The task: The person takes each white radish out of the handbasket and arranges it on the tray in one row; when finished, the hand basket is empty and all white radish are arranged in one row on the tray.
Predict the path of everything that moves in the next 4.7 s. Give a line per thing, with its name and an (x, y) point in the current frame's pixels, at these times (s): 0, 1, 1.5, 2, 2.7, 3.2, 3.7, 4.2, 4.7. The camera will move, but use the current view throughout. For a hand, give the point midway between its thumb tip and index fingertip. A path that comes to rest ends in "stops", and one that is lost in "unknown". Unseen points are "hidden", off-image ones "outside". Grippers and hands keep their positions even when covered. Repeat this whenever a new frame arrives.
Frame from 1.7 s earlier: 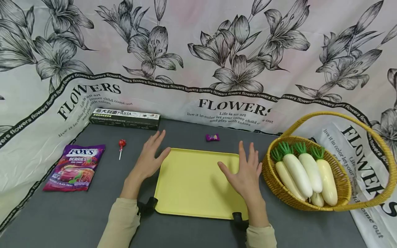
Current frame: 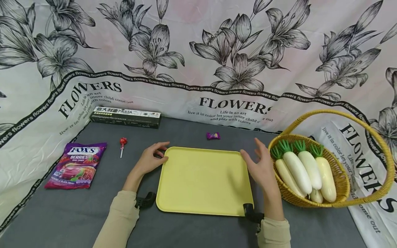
cream-white radish with green top: (326, 177) (326, 177) (324, 174) (318, 168) (310, 159) (273, 158) (236, 155) (213, 160) (191, 170)
right hand: (252, 143) (326, 169) (328, 169) unknown

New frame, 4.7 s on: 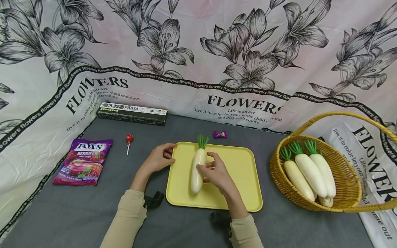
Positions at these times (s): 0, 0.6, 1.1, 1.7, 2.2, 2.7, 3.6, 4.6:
cream-white radish with green top: (198, 169) (187, 175) (185, 175) (184, 176) (181, 177) stops
right hand: (204, 159) (192, 164) (191, 164) (189, 166) (189, 166) (199, 159) (254, 141) (321, 149)

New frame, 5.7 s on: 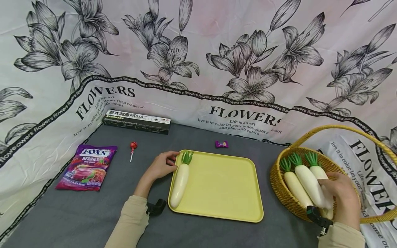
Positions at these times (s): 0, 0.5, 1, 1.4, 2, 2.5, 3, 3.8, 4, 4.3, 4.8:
white radish with green top: hidden (324, 179) (323, 171) (310, 169) (287, 169) (268, 169) (253, 170) (237, 173) (234, 174) (230, 175) (218, 178)

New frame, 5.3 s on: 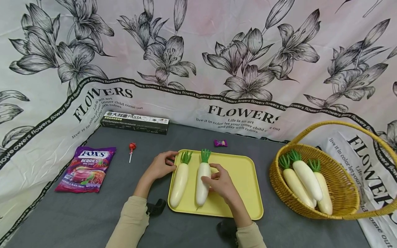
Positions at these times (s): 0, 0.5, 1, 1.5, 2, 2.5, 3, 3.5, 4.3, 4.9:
right hand: (208, 171) (204, 172) (202, 172) (202, 172) (204, 172) (212, 168) (239, 155) (269, 149) (304, 152) (314, 160)

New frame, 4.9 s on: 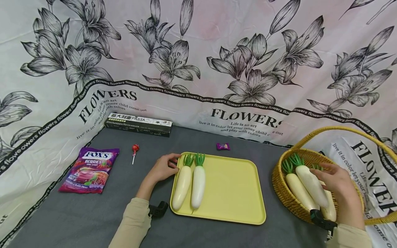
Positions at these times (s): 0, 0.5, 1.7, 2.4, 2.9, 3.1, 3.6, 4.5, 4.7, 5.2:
white radish with green top: (311, 185) (311, 184) (306, 179) (294, 172) (282, 172) (276, 172) (260, 173) (236, 176) (232, 177) (219, 181)
right hand: (317, 165) (312, 175) (309, 169) (299, 165) (290, 166) (284, 166) (268, 164) (243, 166) (237, 167) (223, 170)

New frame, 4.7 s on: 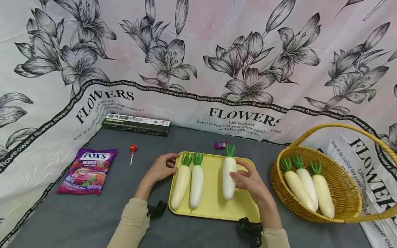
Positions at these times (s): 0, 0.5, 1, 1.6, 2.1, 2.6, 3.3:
white radish with green top: (230, 176) (217, 181) (212, 183) (207, 184) stops
right hand: (235, 166) (222, 169) (216, 172) (212, 174) (213, 174) (218, 172) (232, 163)

